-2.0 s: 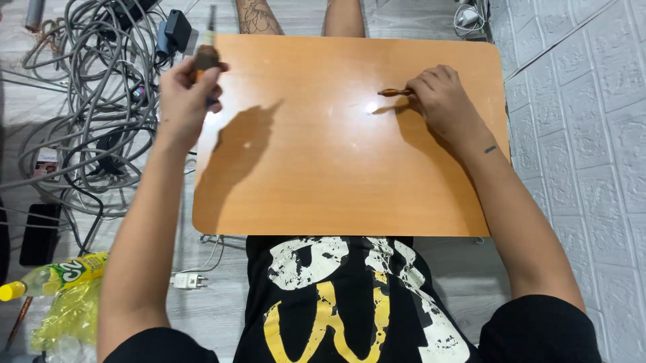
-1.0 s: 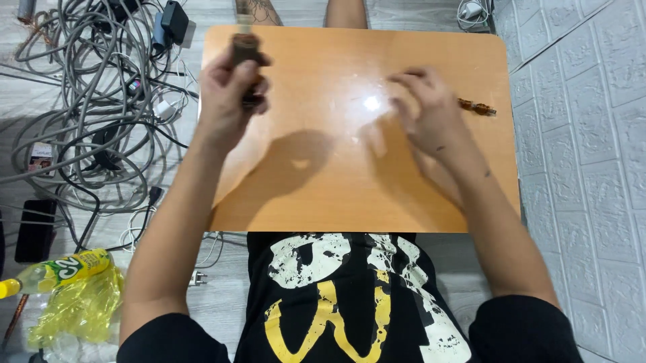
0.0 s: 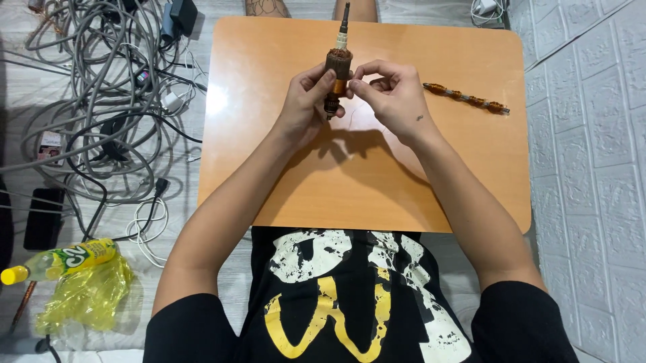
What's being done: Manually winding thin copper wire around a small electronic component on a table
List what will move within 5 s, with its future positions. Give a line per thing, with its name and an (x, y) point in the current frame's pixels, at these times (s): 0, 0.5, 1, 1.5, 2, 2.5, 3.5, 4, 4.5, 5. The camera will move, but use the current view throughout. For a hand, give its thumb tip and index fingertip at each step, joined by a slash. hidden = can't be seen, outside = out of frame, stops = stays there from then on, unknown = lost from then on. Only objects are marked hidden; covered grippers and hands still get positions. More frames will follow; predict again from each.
left hand: (332, 75)/(348, 67) (319, 66)/(340, 65) (320, 76)/(332, 65) (320, 72)/(340, 67) (319, 68)/(337, 65) (325, 80)/(338, 62) (331, 74)/(337, 74) (327, 69)/(340, 62) (324, 67)/(343, 67) (326, 68)/(339, 73)

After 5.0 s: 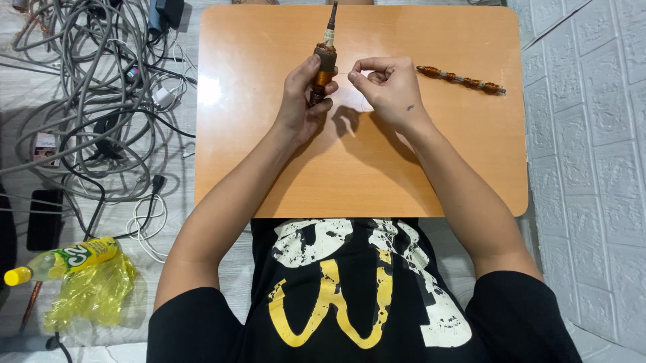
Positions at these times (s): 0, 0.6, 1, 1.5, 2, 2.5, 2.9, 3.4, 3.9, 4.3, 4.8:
left hand: (315, 58)/(329, 63) (314, 57)/(330, 49) (315, 60)/(331, 62) (314, 60)/(329, 62) (312, 59)/(332, 55) (325, 68)/(335, 51) (323, 63)/(333, 62) (320, 57)/(334, 57) (321, 66)/(339, 55) (325, 65)/(334, 61) (319, 62)/(337, 59)

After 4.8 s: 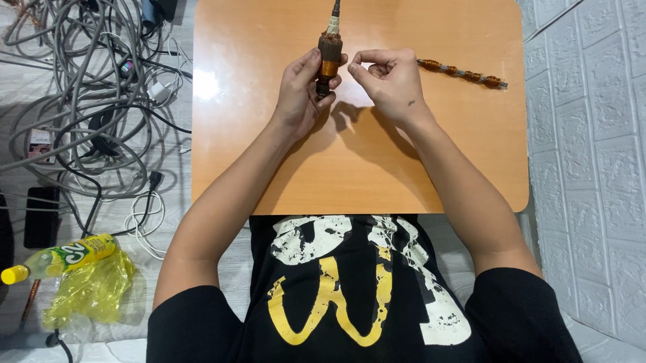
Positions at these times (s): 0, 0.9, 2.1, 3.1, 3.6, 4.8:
left hand: (317, 54)/(336, 51) (327, 63)/(338, 60) (311, 47)/(336, 57) (314, 48)/(331, 51) (312, 47)/(337, 53) (326, 65)/(337, 43)

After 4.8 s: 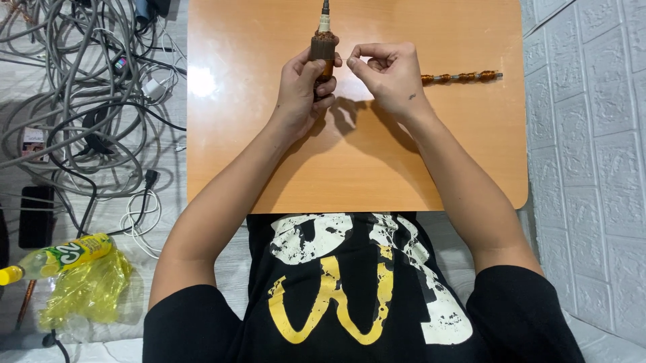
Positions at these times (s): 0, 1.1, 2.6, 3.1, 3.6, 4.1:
left hand: (324, 63)/(335, 41) (296, 45)/(323, 53) (310, 45)/(330, 37) (305, 46)/(322, 55) (305, 44)/(329, 43) (306, 49)/(322, 50)

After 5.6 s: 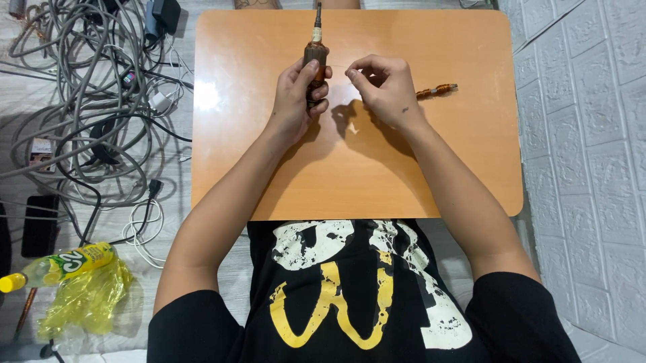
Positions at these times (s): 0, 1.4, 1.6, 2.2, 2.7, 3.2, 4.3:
copper-wound motor armature: (315, 64) (337, 84) (337, 83) (339, 89) (337, 95) (337, 94) (326, 75)
left hand: (315, 63)/(323, 56) (339, 103)/(343, 96) (340, 103)/(345, 98) (343, 106)/(344, 103) (345, 109)/(343, 109) (344, 110)/(345, 108) (339, 88)/(336, 64)
right hand: (350, 76)/(348, 76) (334, 114)/(325, 93) (341, 103)/(333, 92) (342, 97)/(342, 94) (347, 95)/(344, 96) (347, 96)/(342, 91) (364, 73)/(356, 66)

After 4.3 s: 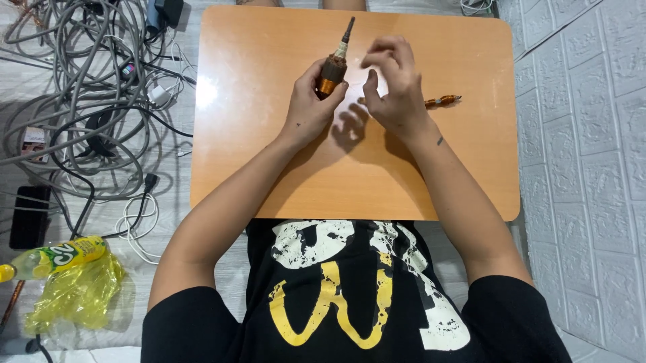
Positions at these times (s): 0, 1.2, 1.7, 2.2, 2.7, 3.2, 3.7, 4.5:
copper-wound motor armature: (332, 74) (329, 66) (324, 69) (326, 70) (325, 71) (329, 70) (329, 69) (309, 57)
thin rod spool of copper wire: (432, 103) (432, 103) (432, 103) (432, 103) (432, 103) (432, 103) (432, 103) (392, 95)
left hand: (345, 87)/(343, 63) (322, 78)/(339, 53) (311, 62)/(330, 66) (313, 61)/(339, 55) (318, 55)/(333, 64) (314, 53)/(336, 70) (331, 73)/(341, 57) (321, 59)/(324, 61)
right hand: (371, 73)/(364, 66) (354, 80)/(352, 76) (348, 86)/(349, 85) (351, 83)/(348, 83) (351, 83)/(350, 83) (350, 84)/(348, 83) (349, 83)/(348, 83) (373, 104)/(376, 82)

